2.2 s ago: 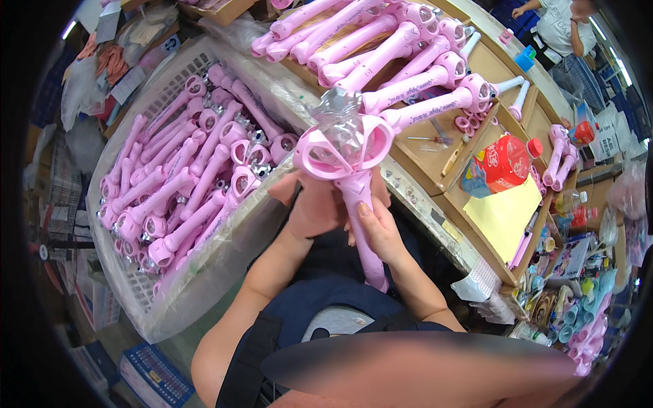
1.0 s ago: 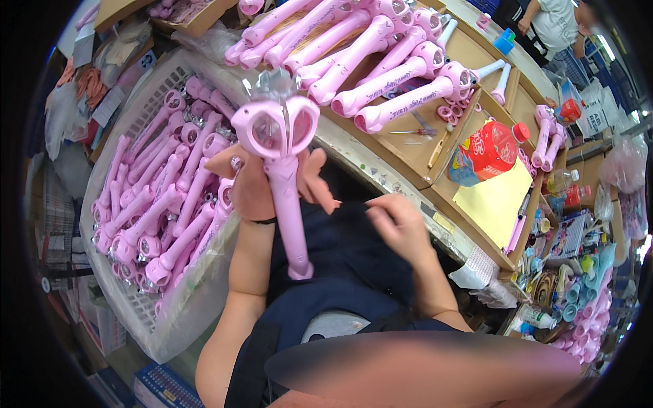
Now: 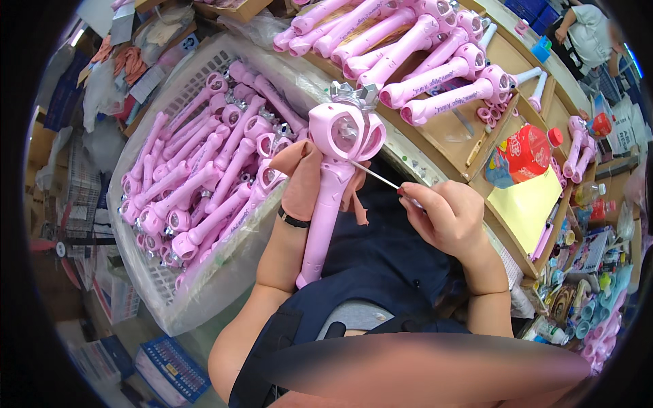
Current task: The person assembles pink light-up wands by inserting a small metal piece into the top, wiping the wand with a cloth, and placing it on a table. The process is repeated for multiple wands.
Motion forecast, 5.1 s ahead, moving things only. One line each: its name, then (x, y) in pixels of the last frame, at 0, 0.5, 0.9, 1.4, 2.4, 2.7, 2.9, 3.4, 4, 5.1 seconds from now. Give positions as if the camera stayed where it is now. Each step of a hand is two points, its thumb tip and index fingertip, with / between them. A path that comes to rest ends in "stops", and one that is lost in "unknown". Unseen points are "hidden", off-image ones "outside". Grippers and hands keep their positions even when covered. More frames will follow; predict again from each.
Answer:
pink wand with silver crown: (334, 178) (339, 183) (343, 186) (356, 175) (330, 176) (319, 169) (315, 171) (323, 170) (337, 178) (327, 126)
salmon wiping cloth: (304, 175) (308, 184) (310, 194) (316, 200) (296, 184) (290, 176) (289, 175) (292, 177) (301, 199) (301, 150)
small red-handled screwdriver: (389, 184) (394, 182) (397, 185) (396, 196) (382, 182) (398, 184) (382, 186) (384, 182) (386, 186) (392, 205)
left hand: (312, 132)/(356, 144) (331, 166)/(352, 181) (353, 176)/(347, 159) (362, 185)/(354, 144) (324, 167)/(346, 162) (293, 143)/(342, 141) (263, 130)/(338, 132) (288, 128)/(339, 137) (340, 174)/(342, 174) (329, 116)/(298, 115)
right hand: (405, 200)/(409, 188) (405, 193)/(409, 182) (411, 193)/(408, 192) (408, 192)/(399, 208) (396, 190)/(391, 193) (408, 203)/(412, 191) (395, 201)/(398, 187) (391, 196)/(396, 184) (389, 197)/(389, 192) (347, 237)/(372, 219)

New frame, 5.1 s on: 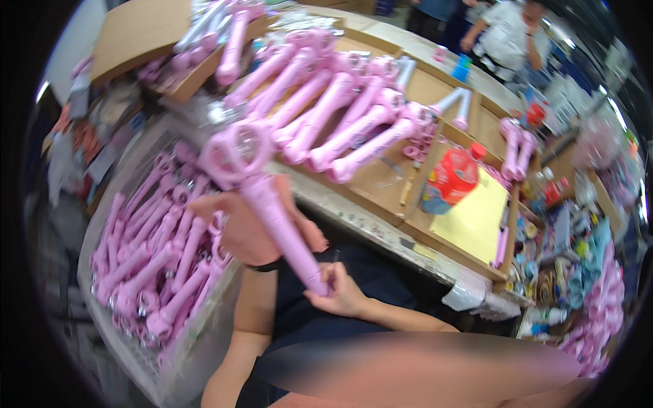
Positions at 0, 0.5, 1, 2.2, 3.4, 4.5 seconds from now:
pink wand with silver crown: (263, 199) (290, 197) (286, 214) (292, 205) (292, 211) (276, 235)
salmon wiping cloth: (245, 224) (281, 236) (256, 230) (284, 244) (280, 245) (250, 255)
small red-handled screwdriver: (336, 259) (342, 266) (343, 280) (340, 282) (340, 282) (320, 241)
left hand: (264, 188)/(236, 193) (317, 224)/(314, 221) (262, 191)/(298, 196) (308, 225)/(303, 207) (283, 211)/(301, 197) (281, 221)/(268, 200)
right hand: (304, 296)/(323, 275) (311, 290)/(329, 274) (311, 303)/(328, 285) (312, 300)/(329, 285) (314, 304)/(332, 289) (343, 248)/(341, 244)

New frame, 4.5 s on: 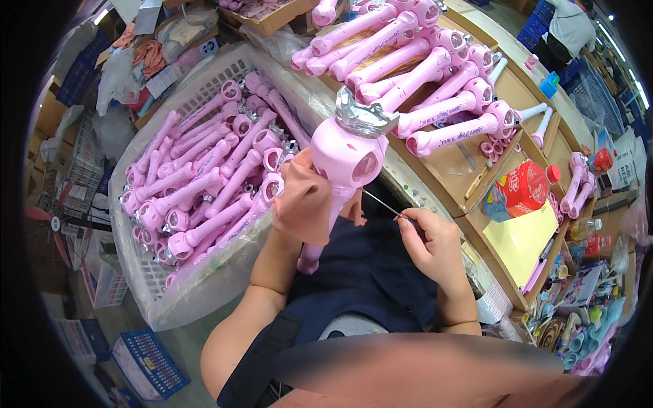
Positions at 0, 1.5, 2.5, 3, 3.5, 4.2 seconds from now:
pink wand with silver crown: (341, 189) (347, 193) (356, 167) (351, 163) (354, 171) (355, 171)
salmon wiping cloth: (306, 202) (319, 209) (337, 201) (336, 199) (335, 201) (338, 204)
small red-handled screwdriver: (391, 209) (397, 211) (462, 159) stops
left hand: (351, 176)/(342, 150) (359, 204)/(354, 170) (348, 168)/(369, 155) (393, 198)/(376, 161) (368, 170)/(379, 156) (375, 182)/(363, 158)
right hand: (404, 222)/(403, 218) (410, 222)/(409, 216) (344, 255)/(356, 231) (351, 251)/(366, 225) (348, 257)/(363, 230) (349, 256)/(364, 230)

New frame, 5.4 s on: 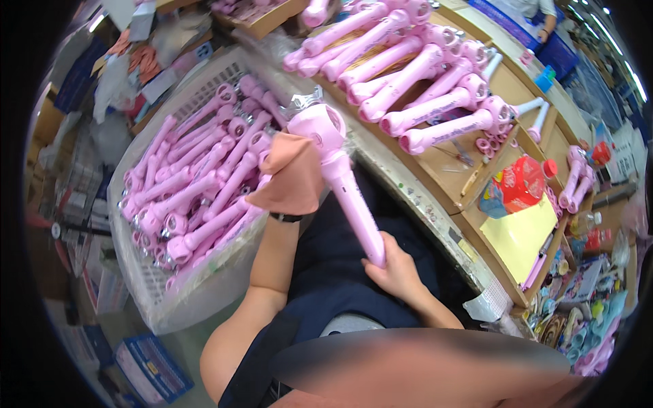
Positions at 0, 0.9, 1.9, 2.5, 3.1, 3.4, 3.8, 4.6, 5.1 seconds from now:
pink wand with silver crown: (341, 178) (459, 97) (472, 98) stops
pink wand with silver crown: hidden hidden hidden hidden (167, 194) (174, 193) (180, 190) (234, 180) (279, 163)
salmon wiping cloth: (291, 177) (307, 212) (193, 205) (175, 204) (147, 219) (154, 217) (157, 208) (223, 179) (308, 205)
left hand: (329, 150)/(320, 139) (314, 205)/(311, 187) (197, 196)/(190, 189) (182, 184)/(175, 186) (164, 184)/(153, 190) (162, 194)/(160, 198) (165, 193)/(162, 195) (205, 163)/(220, 146) (350, 200)/(341, 197)
right hand: (363, 263)/(375, 232) (412, 108)/(443, 96) (430, 345)/(410, 341) (424, 343)/(406, 339) (370, 320)/(346, 317) (330, 297)/(310, 308) (257, 228)/(252, 223) (282, 215)/(271, 189) (326, 238)/(339, 210)

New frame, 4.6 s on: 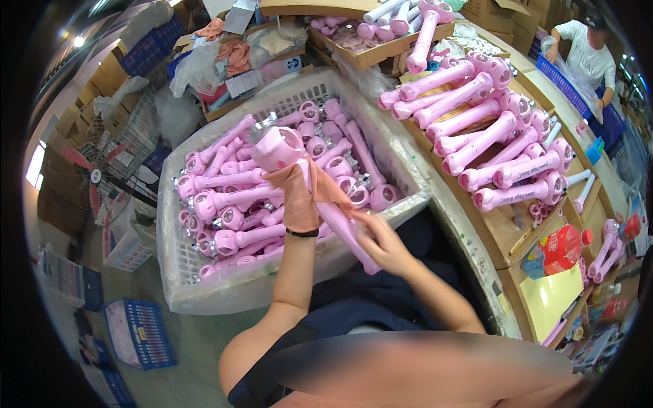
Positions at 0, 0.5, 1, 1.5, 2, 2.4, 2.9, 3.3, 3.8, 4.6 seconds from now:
pink wand with silver crown: (318, 196) (362, 192) (368, 201) (422, 206) (471, 215) (467, 213) (464, 218) (462, 224) (474, 263) (480, 267)
salmon wiping cloth: (306, 192) (378, 235) (361, 206) (391, 255) (395, 301) (392, 279) (394, 287) (410, 265) (420, 282) (434, 289)
left hand: (294, 172)/(310, 160) (417, 240)/(410, 235) (333, 187)/(339, 197) (411, 281)/(407, 279) (416, 293)/(420, 306) (419, 280)/(404, 275) (421, 245)/(418, 285) (443, 248)/(444, 259) (449, 260)/(439, 292) (460, 261)/(441, 307)
right hand: (356, 239)/(351, 213) (387, 269)/(405, 246) (397, 274)/(414, 249) (443, 218)/(458, 197) (528, 198)/(477, 161) (498, 219)/(456, 204) (500, 212)/(455, 198) (455, 218)/(448, 207) (487, 293)/(498, 287) (469, 296)/(477, 293)

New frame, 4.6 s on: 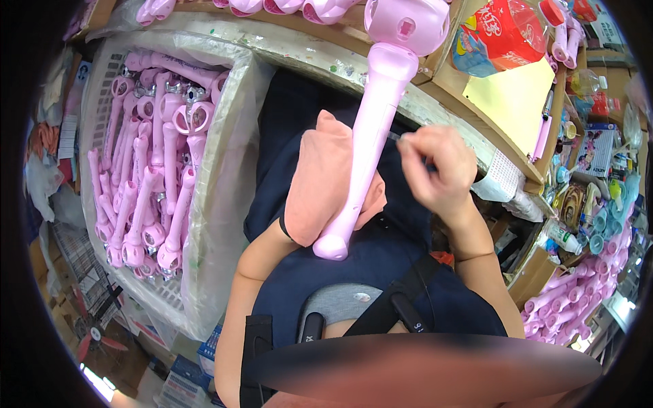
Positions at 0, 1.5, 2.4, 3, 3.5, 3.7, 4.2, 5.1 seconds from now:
pink wand with silver crown: (379, 107) (380, 104) (374, 92) (306, 131) (320, 141) (320, 148) (306, 133) (310, 152)
salmon wiping cloth: (326, 181) (330, 168) (314, 179) (219, 157) (240, 147) (243, 152) (241, 160) (225, 156)
left hand: (334, 124)/(360, 189) (349, 117)/(357, 176) (335, 137)/(349, 148) (200, 103)/(219, 65) (288, 106)/(252, 79) (301, 114)/(269, 75) (278, 111)/(219, 97) (283, 107)/(239, 74)
right hand: (391, 156)/(397, 151) (433, 121)/(439, 118) (376, 95)/(354, 87) (327, 161)/(331, 117) (325, 167)/(328, 126) (332, 190)/(310, 158) (313, 154)/(316, 129) (328, 162)/(305, 167)

